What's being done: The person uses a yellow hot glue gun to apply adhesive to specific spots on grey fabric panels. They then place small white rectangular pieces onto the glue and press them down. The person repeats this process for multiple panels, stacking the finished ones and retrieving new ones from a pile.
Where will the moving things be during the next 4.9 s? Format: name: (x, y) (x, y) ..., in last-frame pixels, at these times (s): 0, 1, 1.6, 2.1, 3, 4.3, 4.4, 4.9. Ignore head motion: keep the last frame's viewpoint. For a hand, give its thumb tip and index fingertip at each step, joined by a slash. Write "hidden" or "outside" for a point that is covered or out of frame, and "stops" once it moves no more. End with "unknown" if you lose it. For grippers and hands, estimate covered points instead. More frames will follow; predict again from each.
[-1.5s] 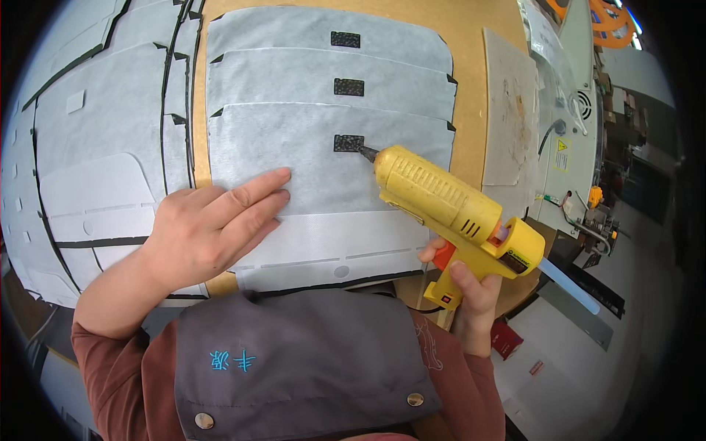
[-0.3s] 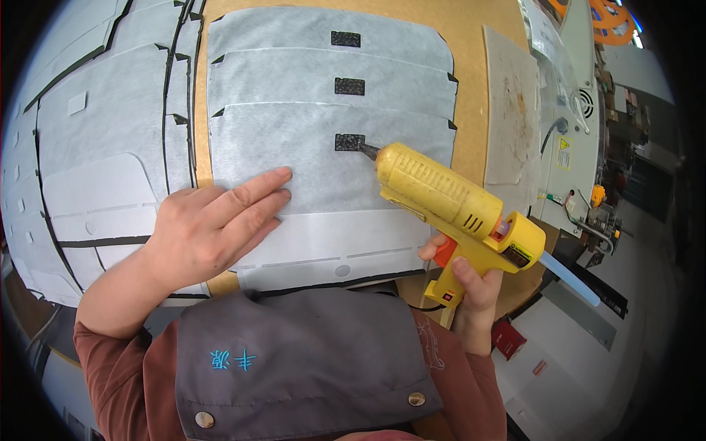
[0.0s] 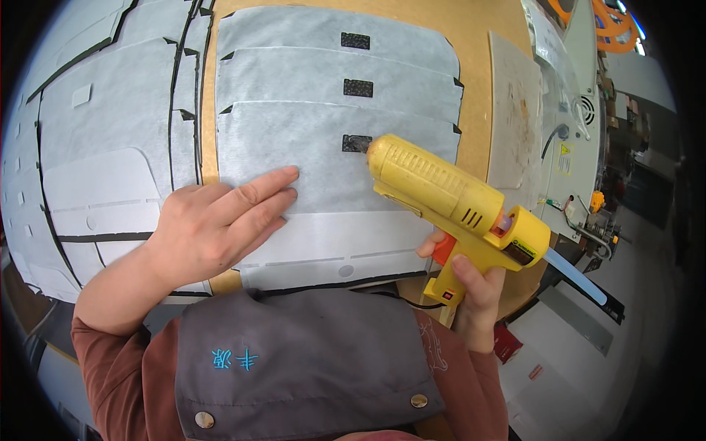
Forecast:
yellow hot glue gun: (459, 207) (460, 214) (469, 210) (465, 214) (515, 163) (526, 146) stops
small white rectangular piece: hidden hidden hidden hidden hidden (365, 316) (365, 312) (390, 176)
left hand: (265, 218)/(281, 193) (267, 219)/(282, 195) (266, 217)/(281, 194) (265, 218)/(280, 193) (273, 216)/(289, 184) (362, 304)/(365, 210) (365, 302)/(363, 210) (316, 177)/(322, 157)
right hand: (451, 261)/(453, 210) (452, 267)/(453, 219) (460, 261)/(460, 215) (457, 263)/(458, 216) (518, 177)/(499, 166) (396, 274)/(413, 261) (381, 281)/(393, 268) (396, 159)/(402, 161)

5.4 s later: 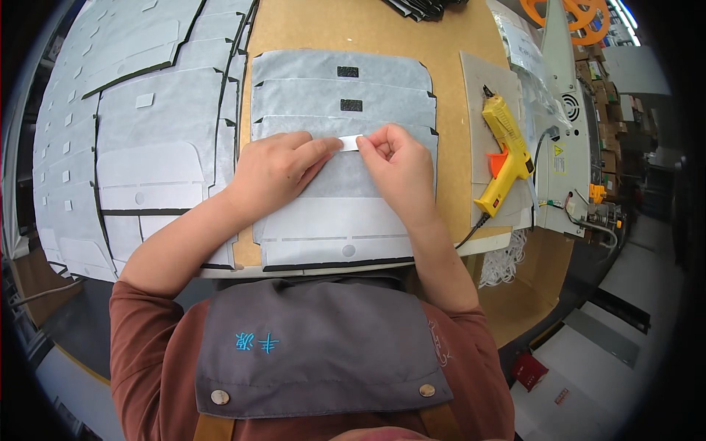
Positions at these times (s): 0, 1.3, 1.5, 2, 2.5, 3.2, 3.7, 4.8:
yellow hot glue gun: (510, 144) (510, 144) (510, 144) (510, 144) (502, 139) (612, 124) (654, 127) (441, 135)
left hand: (326, 156)/(337, 145) (320, 159)/(343, 143) (317, 162)/(340, 147) (322, 162)/(341, 146) (392, 219)/(385, 211) (373, 274)/(369, 269) (261, 290)/(270, 286) (289, 177)/(302, 153)
right hand: (360, 141)/(371, 150) (378, 171)/(360, 141) (376, 172)/(359, 145) (374, 170)/(360, 144) (478, 174)/(499, 186) (594, 161)/(588, 143) (649, 160)/(639, 112) (452, 187)/(440, 143)

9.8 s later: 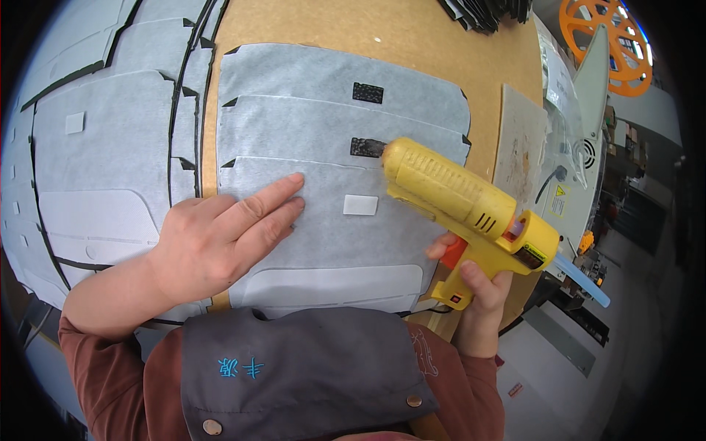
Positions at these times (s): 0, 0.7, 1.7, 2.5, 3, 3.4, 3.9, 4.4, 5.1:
yellow hot glue gun: (470, 211) (476, 216) (466, 210) (470, 224) (473, 214) (476, 216) (481, 211) (525, 217) (526, 228)
bunch of small white pieces: hidden hidden hidden hidden hidden hidden hidden (208, 258) (299, 307)
left hand: (264, 227)/(288, 203) (269, 223)/(287, 203) (264, 226)/(289, 201) (265, 224)/(289, 201) (265, 224)/(289, 201) (266, 224)/(290, 201) (266, 223)/(291, 200) (232, 294)/(261, 182) (308, 330)/(344, 232)
right hand: (462, 268)/(461, 212) (468, 269)/(472, 217) (457, 267)/(458, 210) (460, 276)/(465, 225) (470, 265)/(467, 214) (466, 271)/(466, 219) (482, 260)/(465, 217) (532, 234)/(521, 215) (420, 294)/(441, 286)

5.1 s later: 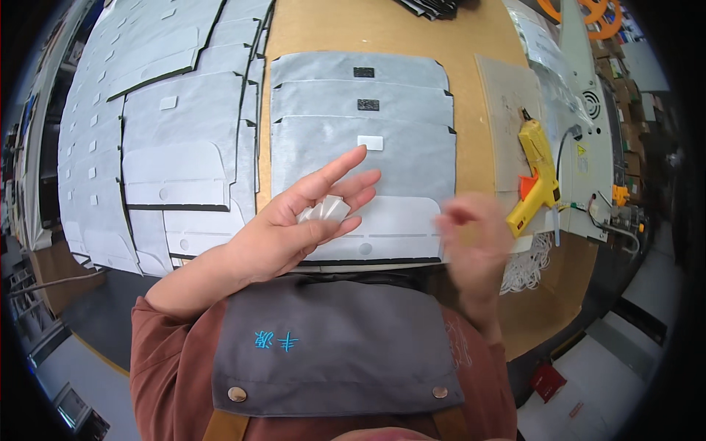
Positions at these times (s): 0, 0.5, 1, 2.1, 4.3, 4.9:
yellow hot glue gun: (538, 171) (538, 171) (538, 171) (538, 171) (531, 166) (635, 129)
small white rectangular piece: hidden (353, 192) (359, 172) (372, 105) stops
left hand: (330, 232)/(357, 153) (341, 207)/(368, 146) (351, 164)/(371, 174) (344, 121)/(365, 106) (352, 134)/(368, 114) (383, 279)/(374, 279)
right hand: (435, 216)/(451, 205) (363, 214)/(370, 203) (374, 192)/(378, 185) (383, 110)/(394, 119) (520, 191)/(526, 198) (635, 161)/(624, 135)

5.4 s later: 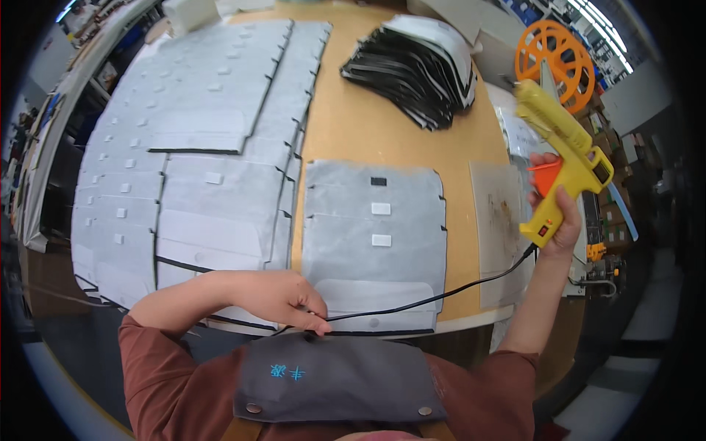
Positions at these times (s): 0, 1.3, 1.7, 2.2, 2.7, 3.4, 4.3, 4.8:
yellow hot glue gun: (571, 154) (434, 194) (435, 193) (436, 191) (440, 192) (448, 198) (436, 195) (449, 202)
left hand: (324, 331)/(319, 331) (321, 244)/(333, 213) stops
right hand: (563, 185)/(549, 154) (452, 240)/(448, 206) (452, 239)/(448, 207) (453, 236)/(447, 208) (456, 234)/(449, 211) (461, 238)/(456, 216) (452, 239)/(445, 212) (462, 245)/(458, 219)

